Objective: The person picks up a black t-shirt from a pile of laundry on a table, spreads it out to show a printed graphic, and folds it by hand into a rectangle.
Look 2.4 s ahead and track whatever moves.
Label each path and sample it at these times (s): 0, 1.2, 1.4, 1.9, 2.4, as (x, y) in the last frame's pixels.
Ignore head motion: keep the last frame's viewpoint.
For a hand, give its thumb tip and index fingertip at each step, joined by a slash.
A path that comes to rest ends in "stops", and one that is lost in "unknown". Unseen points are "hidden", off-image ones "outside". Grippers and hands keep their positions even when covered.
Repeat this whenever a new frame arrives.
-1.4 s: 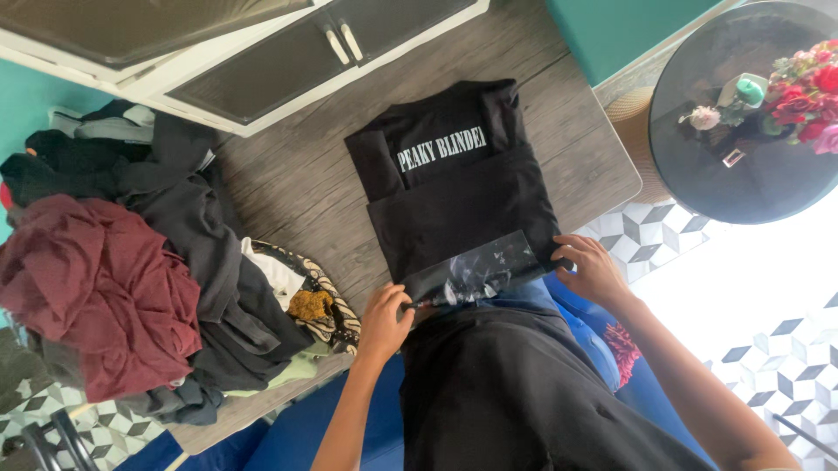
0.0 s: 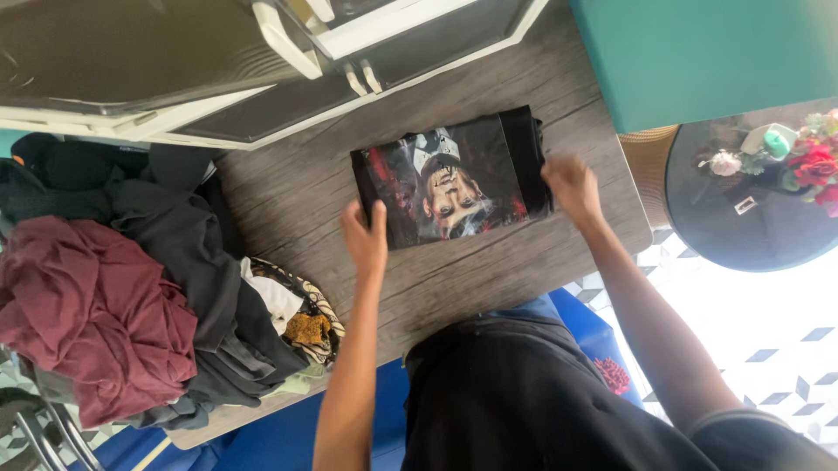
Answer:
black t-shirt with printed portrait: (452, 179) (460, 229) stops
left hand: (381, 207)/(359, 204) (375, 200)/(364, 202) (382, 210)/(361, 199) (389, 276)/(383, 281) (388, 237)/(371, 234)
right hand: (545, 170)/(551, 165) (542, 184)/(551, 184) (543, 193)/(556, 189) (548, 262)/(557, 257) (541, 245)/(556, 239)

